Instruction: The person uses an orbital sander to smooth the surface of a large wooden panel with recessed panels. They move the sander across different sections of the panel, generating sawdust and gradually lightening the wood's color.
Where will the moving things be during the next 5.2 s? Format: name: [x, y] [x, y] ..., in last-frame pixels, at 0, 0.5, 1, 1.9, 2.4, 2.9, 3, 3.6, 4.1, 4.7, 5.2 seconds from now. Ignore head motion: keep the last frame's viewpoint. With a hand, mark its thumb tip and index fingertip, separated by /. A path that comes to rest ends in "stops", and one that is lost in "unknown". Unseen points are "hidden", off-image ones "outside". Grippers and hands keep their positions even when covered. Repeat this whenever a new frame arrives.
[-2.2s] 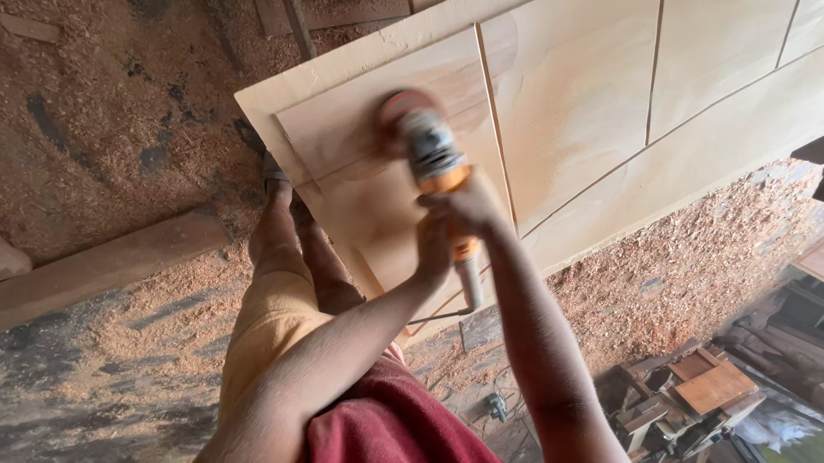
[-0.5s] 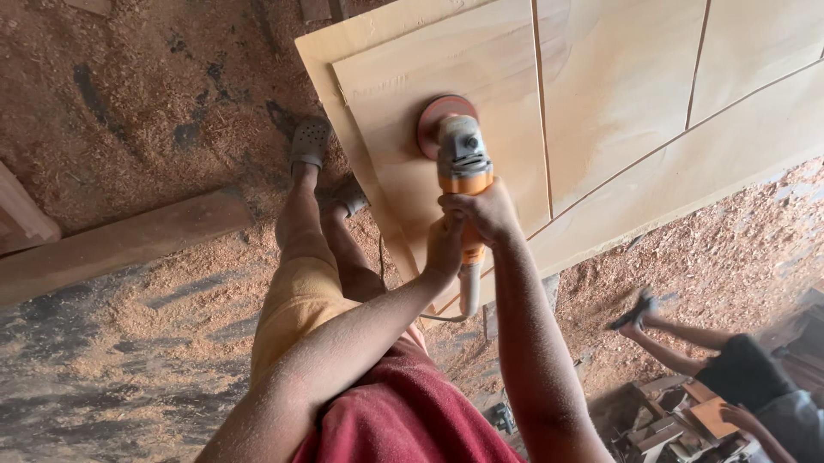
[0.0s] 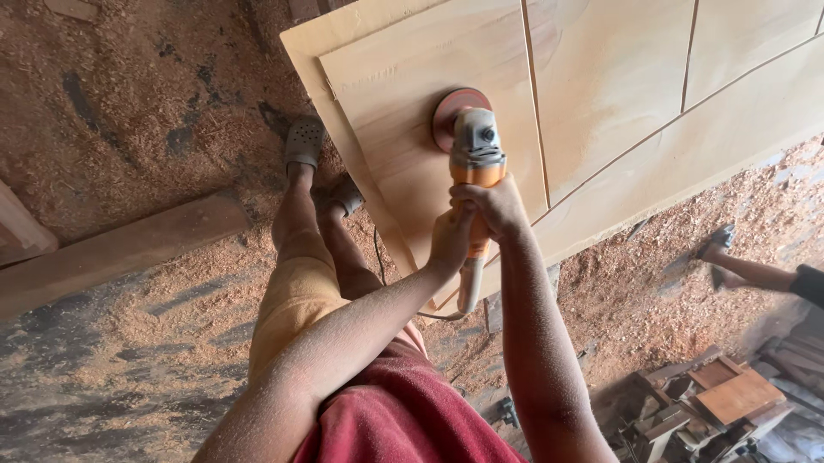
orange and gray corded disc sander: [476, 176] [446, 153] [435, 152] [505, 113] [409, 149] [411, 156] [410, 161] [527, 76] [394, 126] [514, 62] [393, 149]
left hand: [469, 206]/[474, 226] [440, 189]/[458, 201] [435, 184]/[452, 194] [497, 146]/[503, 174] [413, 183]/[434, 185] [430, 188]/[444, 189] [433, 188]/[447, 190] [522, 110]/[529, 137] [408, 165]/[423, 160] [511, 99]/[519, 135] [424, 182]/[435, 178]
right hand: [451, 195]/[457, 181] [424, 176]/[431, 164] [412, 172]/[419, 159] [484, 130]/[484, 118] [395, 170]/[405, 157] [403, 177]/[411, 161] [405, 185]/[411, 169] [506, 95]/[507, 84] [389, 146]/[395, 128] [494, 83]/[494, 70] [387, 169]/[395, 146]

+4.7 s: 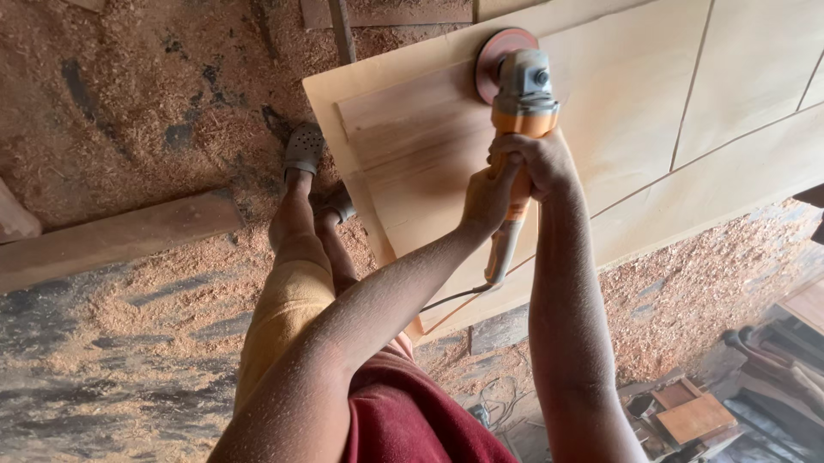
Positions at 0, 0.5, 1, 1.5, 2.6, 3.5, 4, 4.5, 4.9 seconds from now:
orange and gray corded disc sander: [523, 123] [399, 188] [502, 161] [525, 154] outside outside outside outside outside
left hand: [516, 156]/[519, 185] [424, 217]/[435, 212] [487, 195]/[500, 210] [505, 187]/[511, 203] [401, 413]/[397, 385] outside/[449, 451] outside unknown
right hand: [502, 145]/[504, 131] [393, 213]/[403, 190] [481, 186]/[489, 169] [502, 176]/[505, 164] outside/[613, 439] outside outside outside outside

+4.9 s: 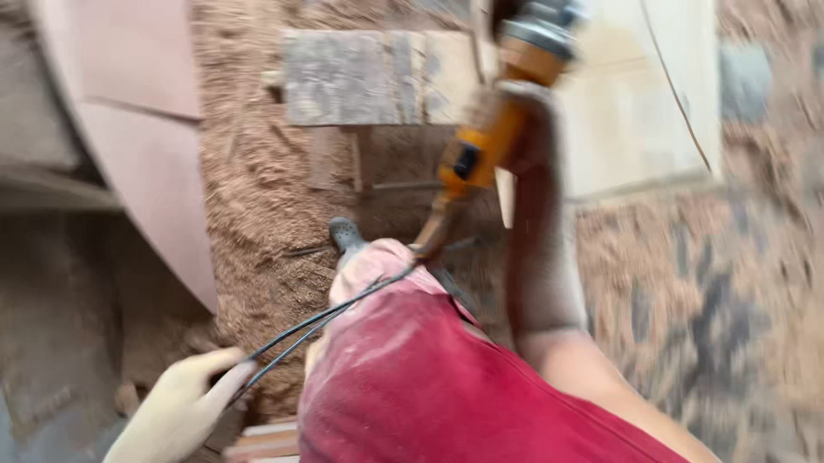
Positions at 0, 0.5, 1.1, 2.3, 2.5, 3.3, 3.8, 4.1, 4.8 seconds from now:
orange and gray corded disc sander: [511, 103] [290, 51] [264, 18] outside outside outside outside outside [496, 47]
left hand: [244, 377]/[240, 382] outside outside/[34, 11] outside outside outside outside outside [480, 33]/[453, 57]
right hand: [509, 96]/[487, 83] [285, 26]/[284, 20] [252, 2]/outside outside outside outside outside outside [496, 18]/[493, 30]

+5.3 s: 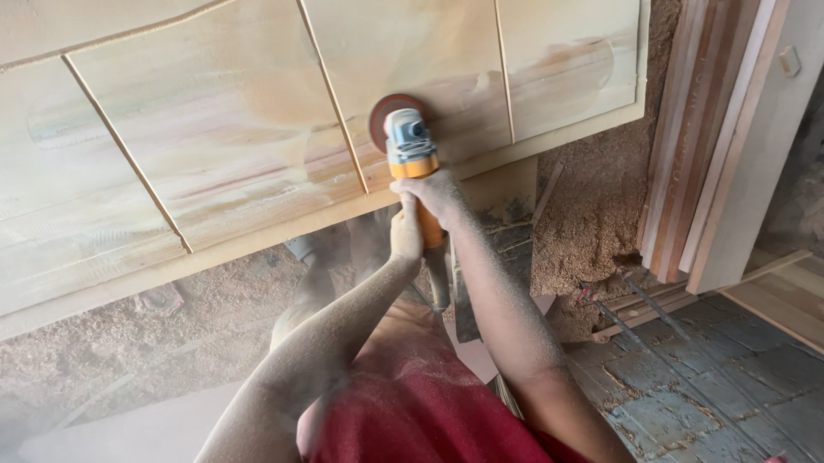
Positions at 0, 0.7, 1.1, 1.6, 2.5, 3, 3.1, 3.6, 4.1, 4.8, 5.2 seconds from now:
orange and gray corded disc sander: [415, 168] [499, 141] [482, 140] [410, 190] [453, 207] [440, 204] [397, 206] [475, 51] [358, 91] [528, 72] [423, 138]
left hand: [403, 193]/[428, 202] [490, 166]/[499, 185] [471, 163]/[480, 183] [410, 213]/[438, 211] [446, 226]/[468, 236] [431, 226]/[448, 235] [395, 228]/[415, 226] [471, 79]/[484, 114] [350, 127]/[391, 142] [521, 99]/[517, 132] [420, 168]/[447, 173]
right hand: [396, 187]/[401, 177] [484, 154]/[484, 143] [465, 151]/[466, 144] [402, 214]/[405, 195] [439, 226]/[441, 210] [423, 219]/[426, 203] [387, 225]/[393, 203] [457, 66]/[456, 65] [335, 113]/[343, 105] [509, 85]/[505, 84] [420, 158]/[427, 144]

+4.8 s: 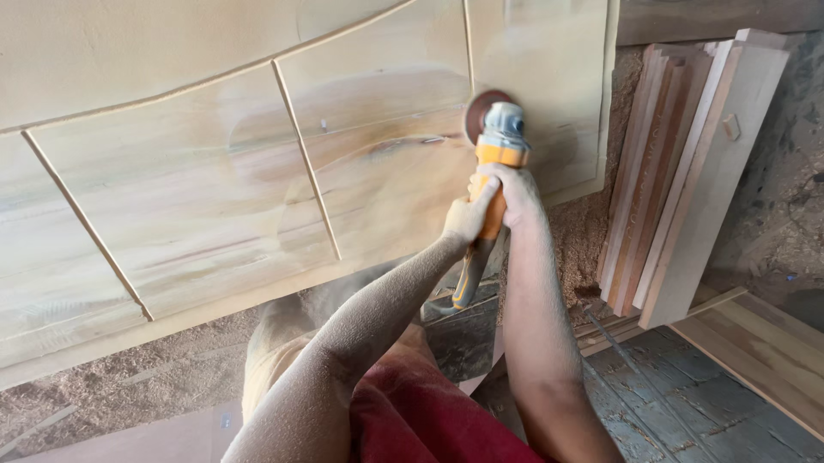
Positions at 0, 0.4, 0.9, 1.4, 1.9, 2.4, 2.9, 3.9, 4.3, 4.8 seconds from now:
orange and gray corded disc sander: [500, 157] [397, 209] [388, 182] [70, 215] [141, 203] [304, 132] [179, 152] [245, 177] [275, 168] [70, 259]
left hand: [492, 182]/[487, 205] [394, 237]/[420, 239] [381, 210]/[402, 222] [74, 255]/[152, 252] [145, 236]/[208, 230] [303, 163]/[337, 187] [184, 182]/[241, 203] [244, 207]/[289, 225] [268, 198]/[308, 226] [78, 296]/[141, 261]
right hand: [481, 170]/[478, 166] [394, 232]/[401, 216] [369, 198]/[371, 193] [26, 259]/[55, 235] [114, 241]/[135, 216] [278, 154]/[284, 148] [135, 178]/[152, 173] [218, 203]/[236, 190] [244, 191]/[257, 183] [39, 308]/[70, 268]

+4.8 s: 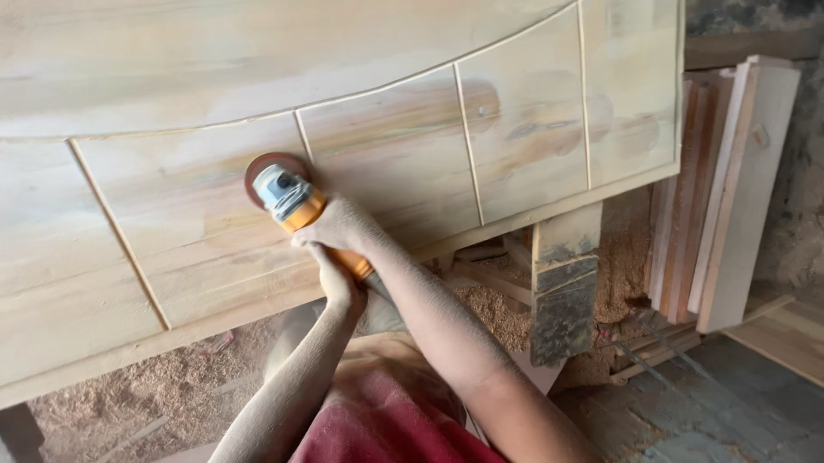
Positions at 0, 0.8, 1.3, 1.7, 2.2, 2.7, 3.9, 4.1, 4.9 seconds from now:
orange and gray corded disc sander: [305, 213] [562, 48] [402, 59] [301, 203] [334, 280] [496, 242] [479, 257] [462, 261] [428, 269]
left hand: [306, 245]/[335, 226] [557, 70]/[554, 111] [401, 91]/[418, 101] [300, 236]/[331, 224] [330, 307]/[358, 296] [492, 263]/[498, 278] [474, 277]/[487, 287] [456, 282]/[470, 289] [423, 289]/[447, 301]
right hand: [299, 244]/[308, 219] [550, 57]/[546, 60] [398, 78]/[401, 71] [298, 231]/[303, 206] [323, 311]/[327, 291] [484, 256]/[482, 249] [467, 271]/[467, 262] [448, 277]/[448, 268] [412, 292]/[413, 276]

